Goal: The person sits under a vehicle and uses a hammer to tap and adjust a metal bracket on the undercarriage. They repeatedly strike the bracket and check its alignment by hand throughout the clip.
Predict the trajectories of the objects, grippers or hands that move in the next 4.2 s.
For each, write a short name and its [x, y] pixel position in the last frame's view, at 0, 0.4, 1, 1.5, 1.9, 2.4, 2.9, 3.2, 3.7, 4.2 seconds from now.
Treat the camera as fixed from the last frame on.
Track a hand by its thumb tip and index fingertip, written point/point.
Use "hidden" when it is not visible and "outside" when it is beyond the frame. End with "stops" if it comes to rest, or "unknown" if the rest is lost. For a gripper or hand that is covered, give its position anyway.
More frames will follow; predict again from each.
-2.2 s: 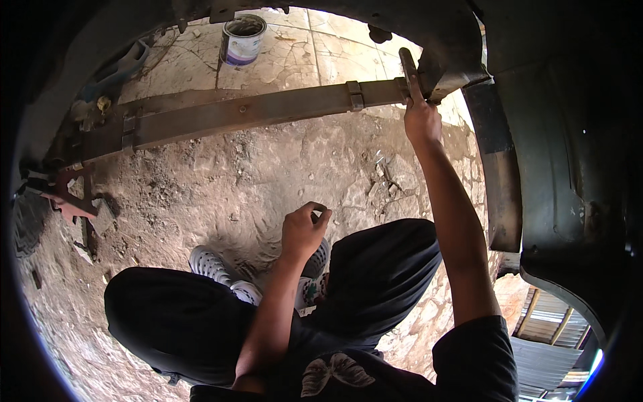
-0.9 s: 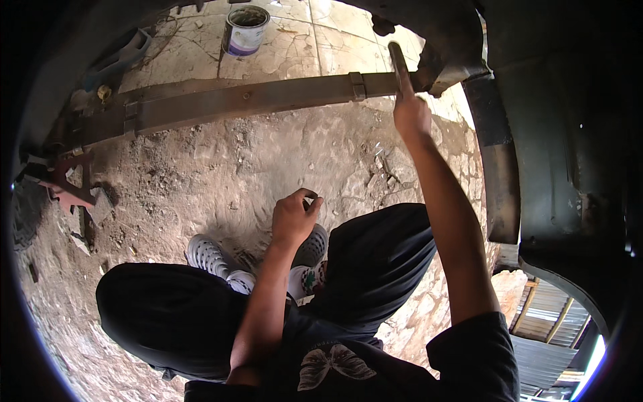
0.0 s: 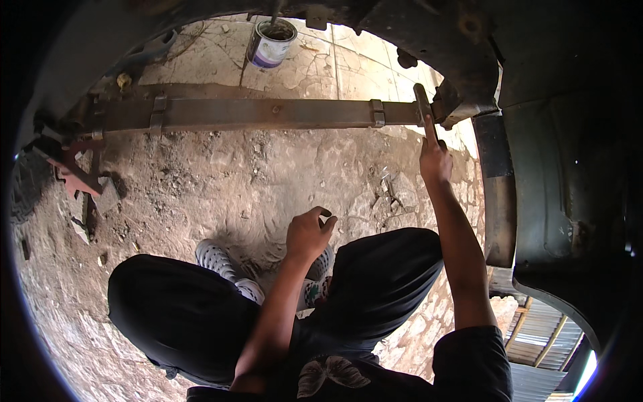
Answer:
wooden-handled wire brush: [427, 117] [412, 118] [390, 112] [389, 108] [390, 135] [391, 124] [390, 109] [389, 121] [383, 118] [377, 129]
small folded piece of reddish sandpaper: [323, 221] [333, 224] [316, 215] [299, 216] [306, 213] [301, 214] [297, 218] [296, 216] [295, 219] [302, 215]
left hand: [335, 218]/[328, 217] [348, 222]/[340, 220] [332, 214]/[324, 212] [315, 213]/[308, 212] [321, 211]/[315, 209] [318, 210]/[311, 209] [311, 215]/[303, 213] [311, 215]/[303, 212] [308, 216]/[301, 215] [316, 214]/[308, 211]
right hand: [426, 142]/[431, 117] [411, 141]/[419, 116] [387, 134]/[399, 111] [386, 127]/[398, 105] [386, 157]/[399, 134] [386, 145]/[400, 122] [382, 129]/[398, 106] [379, 145]/[395, 119] [380, 146]/[386, 117] [375, 156]/[385, 127]

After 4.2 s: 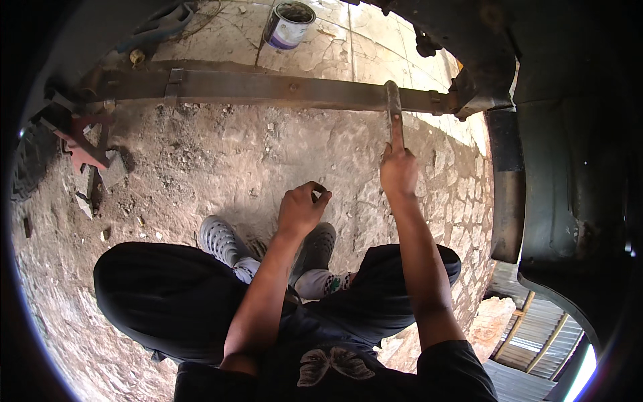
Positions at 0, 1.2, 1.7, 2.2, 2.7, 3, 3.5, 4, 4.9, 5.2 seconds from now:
wooden-handled wire brush: [395, 116] [363, 98] [198, 81] [297, 89] [196, 73] [194, 76] [191, 78] [189, 101] [191, 83] [189, 75]
small folded piece of reddish sandpaper: [314, 195] hidden hidden hidden hidden hidden hidden [127, 233] stops
left hand: [329, 195]/[321, 192] [233, 178]/[236, 179] [175, 180]/[179, 173] [169, 185]/[178, 172] [89, 208]/[99, 195] [106, 201]/[116, 191] [112, 204]/[120, 196] [112, 209]/[118, 202] [114, 208]/[124, 197] [112, 212]/[123, 202]
right hand: [391, 142]/[403, 114] [355, 122]/[366, 95] [197, 114]/[211, 79] [281, 116]/[297, 88] [181, 102]/[208, 74] [179, 106]/[209, 73] [182, 104]/[209, 70] [176, 134]/[202, 97] [206, 116]/[201, 80] [215, 101]/[197, 70]

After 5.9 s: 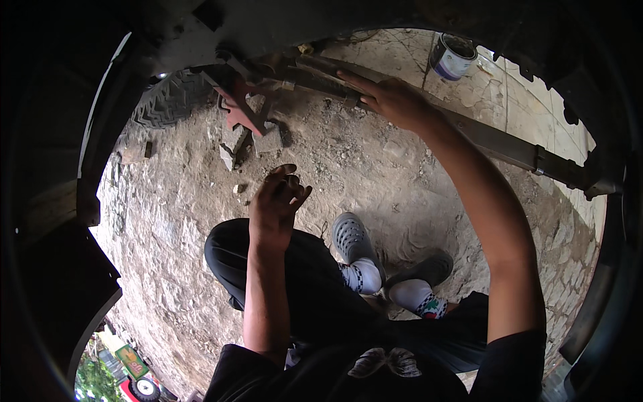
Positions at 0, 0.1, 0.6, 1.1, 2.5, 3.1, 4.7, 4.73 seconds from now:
wooden-handled wire brush: [339, 75] [345, 76] [343, 75] [373, 92] [316, 68] [320, 59] [347, 76] [348, 76]
left hand: [277, 174]/[289, 169] [276, 176]/[288, 171] [278, 176]/[291, 171] [276, 177]/[288, 174] [240, 180]/[248, 170] [235, 180]/[239, 172] [270, 176]/[273, 171] [270, 177]/[273, 171]
right hand: [371, 104]/[349, 74] [375, 106]/[355, 75] [370, 105]/[352, 72] [400, 119]/[380, 86] [305, 93]/[330, 63] [308, 75]/[330, 43] [356, 105]/[349, 60] [355, 104]/[348, 60]

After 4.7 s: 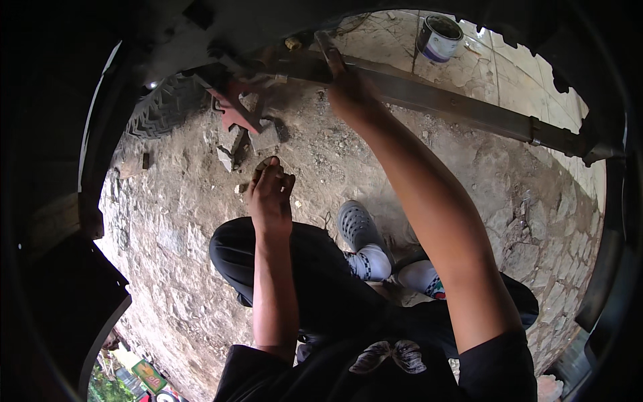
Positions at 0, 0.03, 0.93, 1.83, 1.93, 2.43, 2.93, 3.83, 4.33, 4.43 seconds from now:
wooden-handled wire brush: [336, 62] [337, 62] [389, 105] [360, 64] [363, 77] [361, 65] [360, 69] [363, 105] [364, 111] [360, 95]
left hand: [270, 166]/[272, 162] [270, 167]/[272, 161] [280, 166]/[283, 160] [297, 160]/[296, 157] [295, 161]/[294, 158] [304, 159]/[303, 156] [305, 162]/[302, 156] [298, 163]/[298, 160] stops
right hand: [347, 89]/[336, 47] [346, 89]/[335, 47] [394, 138]/[402, 96] [351, 81]/[371, 54] [352, 100]/[371, 69] [350, 84]/[372, 57] [349, 92]/[374, 68] [351, 131]/[376, 99] [354, 132]/[376, 102] [352, 121]/[374, 91]

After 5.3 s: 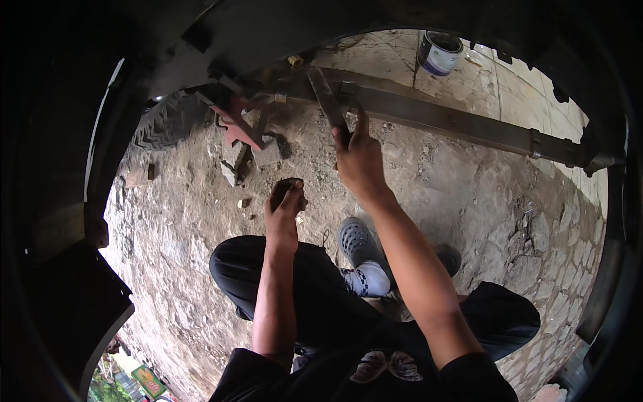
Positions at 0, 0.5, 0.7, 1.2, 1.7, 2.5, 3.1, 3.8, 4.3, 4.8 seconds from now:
wooden-handled wire brush: [332, 111] [335, 93] [328, 119] [330, 118] [343, 104] [303, 85] [304, 110] [289, 79] stops
left hand: [299, 185]/[299, 183] [282, 189]/[284, 185] [289, 183]/[289, 182] [285, 188]/[285, 186] [302, 184]/[303, 183] [264, 191]/[268, 182] [252, 188]/[257, 178] [208, 205]/[212, 176] [178, 204]/[187, 176] [192, 196]/[203, 168]
right hand: [340, 128]/[352, 114] [331, 107]/[336, 119] [323, 141]/[336, 148] [328, 140]/[338, 146] [349, 119]/[348, 131] [291, 96]/[290, 106] [295, 142]/[300, 125] [270, 94]/[273, 100] [271, 98]/[279, 95] [282, 91]/[291, 85]

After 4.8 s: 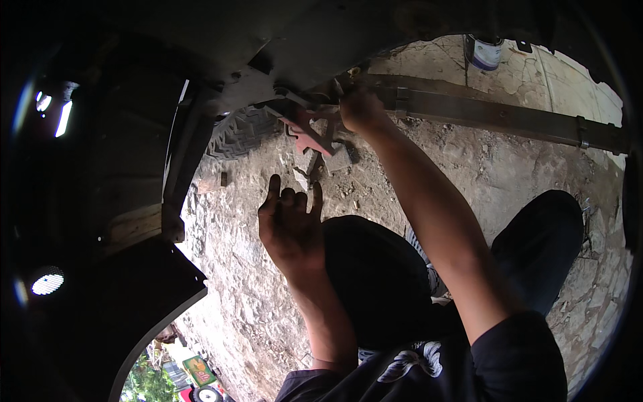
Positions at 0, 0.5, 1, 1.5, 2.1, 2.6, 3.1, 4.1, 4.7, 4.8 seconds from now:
wooden-handled wire brush: [342, 92] [346, 99] [360, 87] [356, 88] [362, 111] [448, 168] [558, 177] [620, 141] [620, 153] [620, 147]
small folded piece of reddish sandpaper: hidden hidden hidden hidden hidden [350, 185] [431, 186] [547, 192] [552, 198] [552, 197]
left hand: [269, 198]/[277, 175] [277, 186]/[288, 169] [292, 175]/[303, 160] [286, 184]/[299, 163] [293, 175]/[308, 159] [325, 158]/[346, 133] [412, 144]/[436, 122] [552, 161]/[557, 152] [557, 170]/[562, 155] [558, 171]/[563, 156]
right hand: [340, 103]/[348, 97] [349, 114]/[357, 101] [359, 108]/[365, 98] [345, 104]/[348, 115] [357, 130]/[357, 134] [446, 180]/[438, 195] [552, 204]/[560, 193] unknown

